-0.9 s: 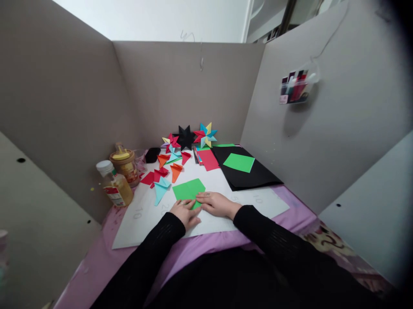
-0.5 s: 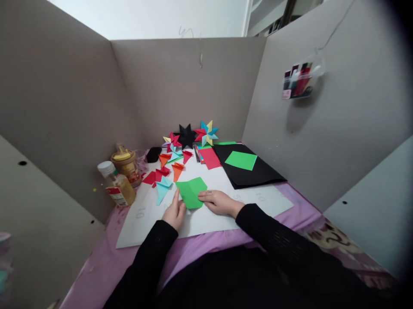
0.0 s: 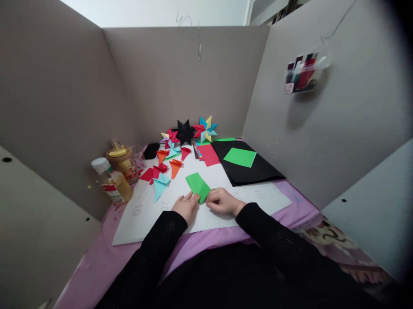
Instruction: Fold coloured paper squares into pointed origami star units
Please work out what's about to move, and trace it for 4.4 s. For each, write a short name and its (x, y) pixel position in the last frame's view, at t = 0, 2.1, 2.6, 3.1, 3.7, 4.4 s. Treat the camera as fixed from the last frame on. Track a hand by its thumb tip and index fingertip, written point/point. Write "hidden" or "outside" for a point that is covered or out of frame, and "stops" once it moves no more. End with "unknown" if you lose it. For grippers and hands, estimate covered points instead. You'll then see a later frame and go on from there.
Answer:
green paper square being folded: (198, 187) (186, 191) (189, 188) (191, 181) (192, 184) (191, 185)
right hand: (208, 203)/(208, 207) (201, 214)/(192, 202) (199, 210)/(193, 197) (199, 204)/(193, 191) (207, 197)/(199, 194) (207, 199)/(200, 202)

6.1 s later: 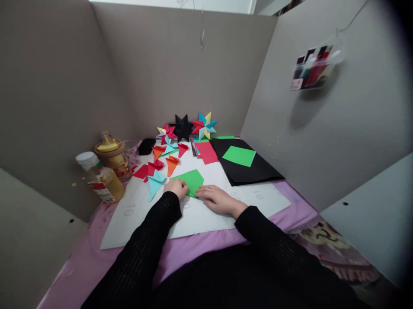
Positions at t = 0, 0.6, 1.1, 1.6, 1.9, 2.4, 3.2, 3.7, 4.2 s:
right hand: (206, 201)/(194, 196) (205, 201)/(195, 201) (207, 201)/(194, 197) (206, 201)/(195, 199) (206, 201)/(195, 201) (198, 209)/(191, 194) stops

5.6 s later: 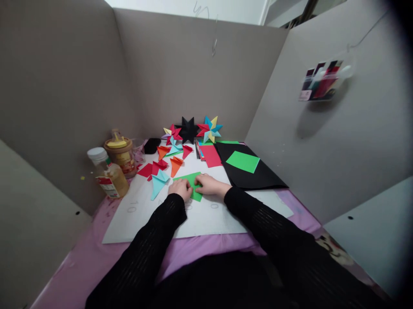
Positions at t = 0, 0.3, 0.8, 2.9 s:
left hand: (191, 188)/(188, 188) (189, 187)/(188, 188) (190, 187)/(189, 188) (188, 202)/(186, 196)

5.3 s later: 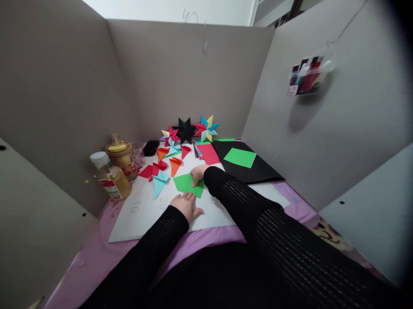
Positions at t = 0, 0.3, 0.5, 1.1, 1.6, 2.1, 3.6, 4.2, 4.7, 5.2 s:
green paper square being folded: (188, 184) (188, 184) (188, 183) (187, 184) (190, 182) (191, 182) (193, 178) (189, 173) (189, 173) (196, 172)
left hand: (203, 210)/(196, 197) (194, 203)/(184, 195) (193, 202)/(178, 190) (203, 207)/(200, 194) (203, 206)/(200, 193) (203, 206)/(200, 193) (192, 200)/(185, 185) (202, 182)/(202, 182) (200, 181)/(201, 181) (198, 181)/(197, 182)

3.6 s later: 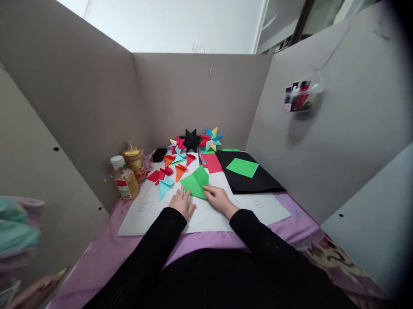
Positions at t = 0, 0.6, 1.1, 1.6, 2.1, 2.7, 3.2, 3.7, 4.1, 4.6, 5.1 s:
green paper square being folded: (196, 183) (192, 178) (192, 178) (198, 178) (191, 177) (193, 174) (201, 176) (212, 178) (206, 175) (214, 173) (205, 176)
left hand: (193, 204)/(188, 189) (203, 187)/(203, 187) (201, 185)/(203, 186) (200, 186)/(199, 187) unknown
right hand: (206, 192)/(202, 186) (207, 191)/(200, 181) (207, 189)/(204, 186) (207, 189)/(209, 193) (205, 190)/(207, 195) (206, 190)/(208, 192) (207, 188)/(210, 191) (220, 179)/(223, 183) (211, 186)/(213, 184) (207, 189)/(208, 191) (203, 193)/(204, 195)

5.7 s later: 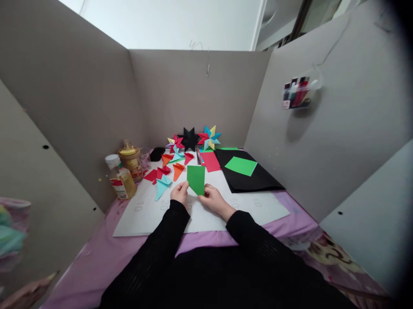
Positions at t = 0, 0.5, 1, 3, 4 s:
green paper square being folded: (196, 179) (202, 176) hidden (203, 174) (198, 167)
left hand: (189, 181)/(190, 184) (200, 187)/(197, 192) unknown
right hand: (201, 196)/(203, 198) (201, 194)/(200, 195) (204, 189)/(206, 192) (207, 169)/(208, 172) (201, 179)/(205, 164)

